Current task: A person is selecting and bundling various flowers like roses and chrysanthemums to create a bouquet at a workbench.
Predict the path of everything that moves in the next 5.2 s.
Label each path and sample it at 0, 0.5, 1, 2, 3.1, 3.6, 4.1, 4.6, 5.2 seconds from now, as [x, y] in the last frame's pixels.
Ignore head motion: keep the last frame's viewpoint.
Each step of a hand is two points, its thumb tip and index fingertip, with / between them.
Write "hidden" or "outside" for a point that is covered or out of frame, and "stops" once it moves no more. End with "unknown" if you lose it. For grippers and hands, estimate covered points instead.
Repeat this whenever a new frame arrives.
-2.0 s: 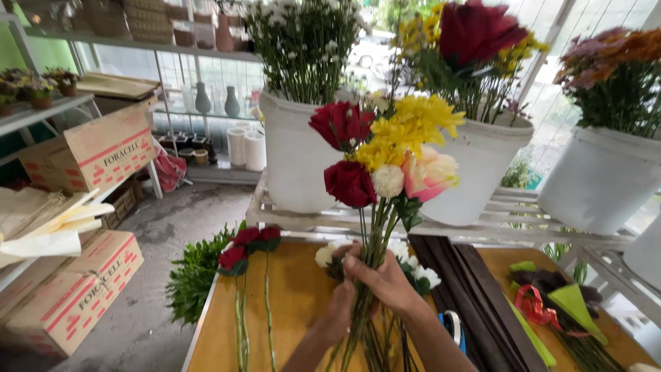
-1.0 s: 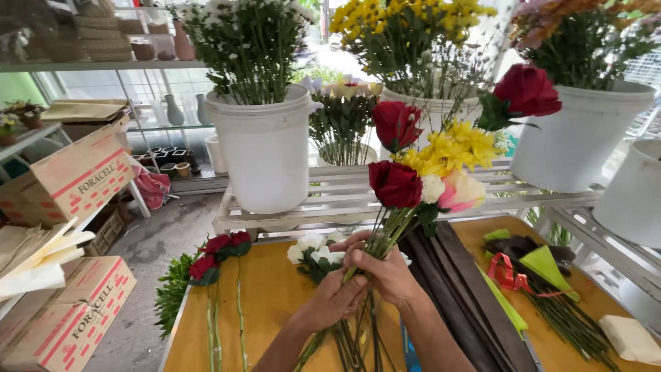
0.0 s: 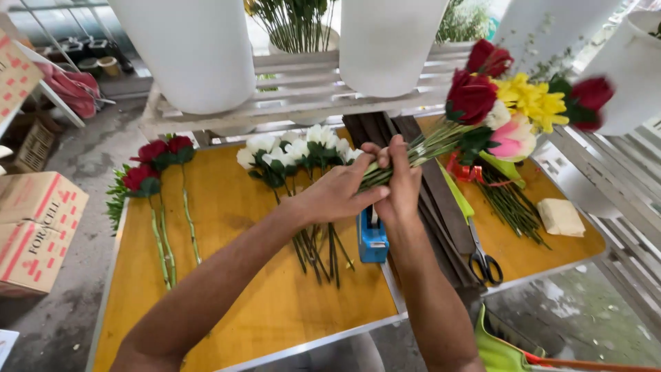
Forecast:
mixed flower bouquet: [470, 126] [480, 187] [429, 131] [303, 132] [469, 248] [463, 238] [461, 234] [467, 235] [453, 253]
blue tape dispenser: [372, 236] [372, 236] [369, 218] [369, 216] [374, 205] stops
left hand: [387, 186]/[380, 163] [399, 213]/[394, 198] [330, 205]/[329, 189] [239, 229]/[246, 230] [403, 268]/[393, 264] [397, 262]/[388, 259] [399, 259]/[387, 258] [399, 258]/[381, 257] [379, 265]/[366, 261]
right hand: [399, 141]/[387, 165] [426, 197]/[402, 179] [377, 231]/[382, 228] [396, 218]/[392, 216] [381, 188]/[380, 183] [394, 228]/[398, 226] [412, 259]/[420, 264] [404, 264]/[412, 273] [396, 258]/[403, 265]

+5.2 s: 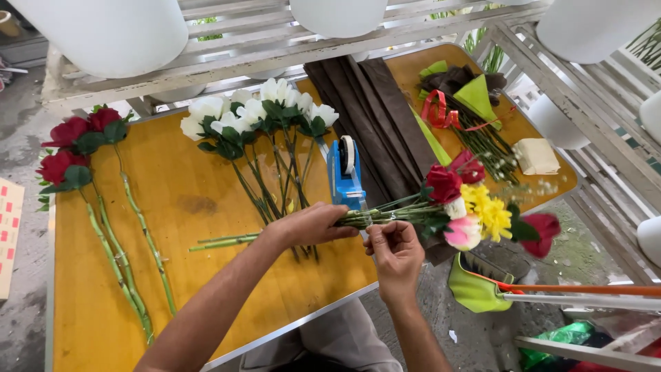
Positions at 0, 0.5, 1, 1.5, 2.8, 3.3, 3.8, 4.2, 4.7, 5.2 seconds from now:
mixed flower bouquet: [434, 212] [438, 191] [430, 188] [435, 186] [444, 210] [450, 202] [424, 204] [432, 201] [453, 210] [461, 207]
blue tape dispenser: [346, 173] [346, 173] [346, 173] [346, 173] [357, 171] [358, 171] [341, 171] [358, 166] [370, 165] [378, 167]
left hand: [357, 234]/[343, 230] [365, 217]/[354, 215] [358, 211]/[343, 212] [366, 209]/[340, 204] [368, 226]/[352, 231] [369, 225]/[355, 229] [344, 228]/[330, 232] [359, 221]/[344, 224] [366, 226]/[353, 230] [372, 222]/[358, 225]
right hand: [375, 226]/[382, 232] [382, 211]/[388, 217] [381, 225]/[390, 232] [380, 229]/[387, 238] [369, 205]/[388, 191] [359, 208]/[380, 175] [331, 204]/[354, 177] [345, 195]/[372, 176] [354, 205]/[377, 187] [364, 206]/[383, 191]

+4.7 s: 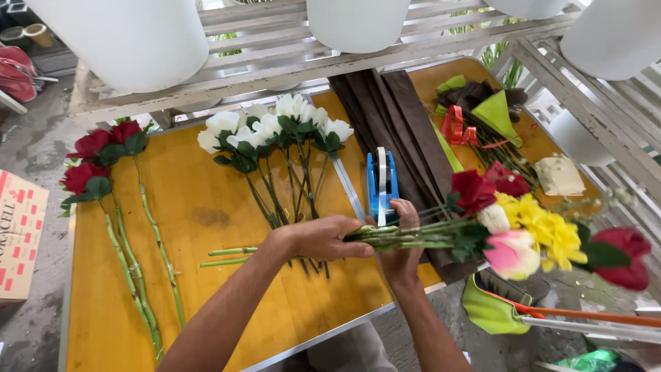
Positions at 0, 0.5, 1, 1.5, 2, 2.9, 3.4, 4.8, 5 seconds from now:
mixed flower bouquet: [470, 232] [478, 229] [485, 249] [482, 269] [480, 275] [480, 277] [475, 277] [392, 175] [392, 186]
blue tape dispenser: [382, 183] [390, 185] [393, 193] [394, 196] [396, 198] [397, 197] [395, 196] [375, 205] [375, 205]
left hand: [377, 246]/[364, 249] [383, 242]/[368, 243] [397, 253]/[382, 252] [400, 269]/[379, 266] [397, 274]/[375, 269] [397, 279]/[403, 228] [388, 275]/[403, 225] [308, 232]/[316, 212] [309, 238]/[319, 213]
right hand: [365, 221]/[389, 204] [375, 222]/[395, 208] [392, 228]/[408, 202] [396, 227]/[397, 214] [401, 230]/[394, 226] [405, 236]/[394, 234] [393, 237]/[401, 226] [335, 237]/[354, 243] [330, 232]/[353, 241]

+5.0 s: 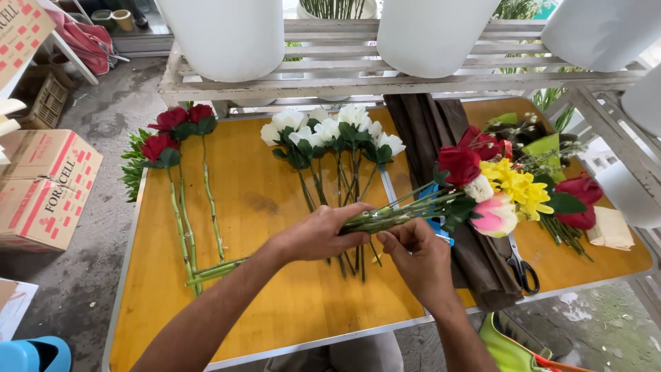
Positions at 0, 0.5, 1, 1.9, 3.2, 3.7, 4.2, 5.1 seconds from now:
mixed flower bouquet: [456, 202] [444, 174] [411, 78] [294, 17] outside outside outside outside
long-stemmed red rose: [206, 172] [206, 172] [206, 172] [206, 172] [206, 172] [206, 172] [242, 149] [324, 98]
left hand: [368, 236]/[377, 216] [371, 239]/[377, 214] [348, 197]/[340, 154] [251, 174]/[275, 126] [207, 150]/[250, 153] [201, 147]/[246, 150] [187, 149]/[232, 150] [225, 162]/[236, 164]
right hand: [383, 237]/[406, 248] [410, 233]/[423, 220] [358, 174]/[386, 144] [262, 148]/[260, 132] [265, 164]/[255, 157] unknown

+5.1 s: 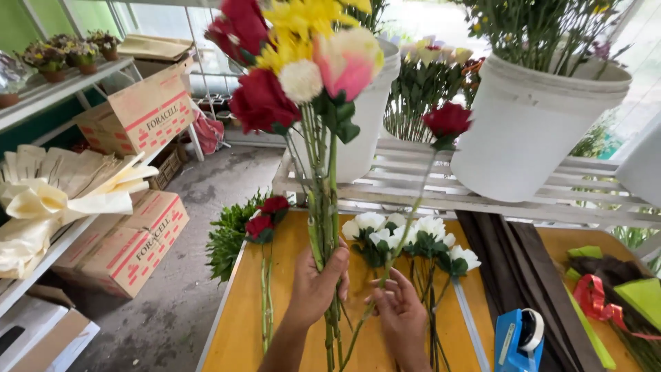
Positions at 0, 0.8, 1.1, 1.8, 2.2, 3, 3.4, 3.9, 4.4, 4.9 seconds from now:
mixed flower bouquet: [310, 114] [355, 150] [362, 151] [372, 151] [371, 152] [374, 156] [370, 154] [340, 130] [189, 140] [271, 116]
long-stemmed red rose: [415, 207] [417, 171] [409, 166] [410, 172] [409, 170] [402, 187] [393, 188] [353, 179] [226, 166] [293, 157]
long-stemmed red rose: [263, 274] [263, 274] [263, 274] [263, 274] [263, 274] [263, 274] [263, 274] [263, 274] [308, 272] [345, 271]
long-stemmed red rose: [270, 260] [270, 260] [270, 260] [270, 260] [270, 260] [270, 260] [270, 260] [270, 260] [304, 260] [342, 260]
left hand: [344, 252]/[349, 255] [371, 253]/[380, 249] [373, 256]/[385, 244] [374, 255]/[380, 247] [373, 255]/[380, 246] [375, 256]/[382, 252] [373, 256]/[383, 252] [341, 245]/[349, 241] [245, 252]/[261, 259] [294, 237]/[309, 239]
right hand: [377, 291]/[388, 270] [376, 265]/[387, 248] [377, 260]/[384, 242] [375, 263]/[380, 245] [374, 262]/[378, 245] [373, 268]/[380, 253] [369, 272]/[373, 258] [377, 281]/[377, 273] [267, 329]/[272, 317] [350, 316]/[357, 318]

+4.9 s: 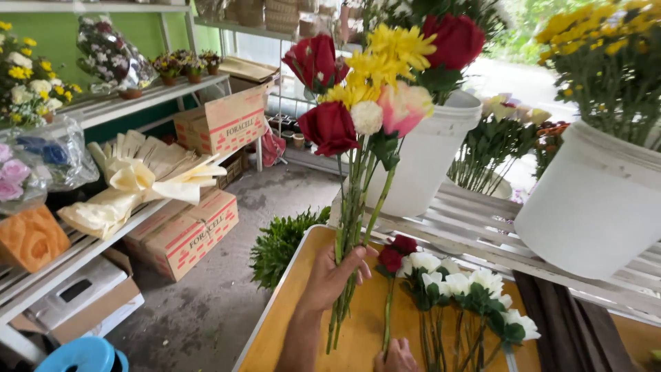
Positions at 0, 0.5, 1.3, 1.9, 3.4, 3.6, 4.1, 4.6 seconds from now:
mixed flower bouquet: [367, 139] [377, 151] [396, 162] [405, 167] [414, 176] [415, 176] [420, 185] [418, 181]
long-stemmed red rose: [391, 176] [401, 184] [418, 193] [427, 198] [438, 207] [438, 204] [435, 215] [431, 212]
long-stemmed red rose: [388, 302] [408, 284] [451, 246] [443, 216] [444, 224] [442, 221] [445, 234] [442, 226]
long-stemmed red rose: [393, 287] [404, 283] [454, 264] [454, 264] [454, 264] [454, 264] hidden hidden
left hand: [364, 250]/[376, 256] [379, 255]/[388, 261] [397, 260]/[406, 264] [403, 266]/[409, 265] [416, 274]/[423, 277] [414, 272]/[418, 272] [420, 281]/[426, 286] [417, 278]/[420, 283]

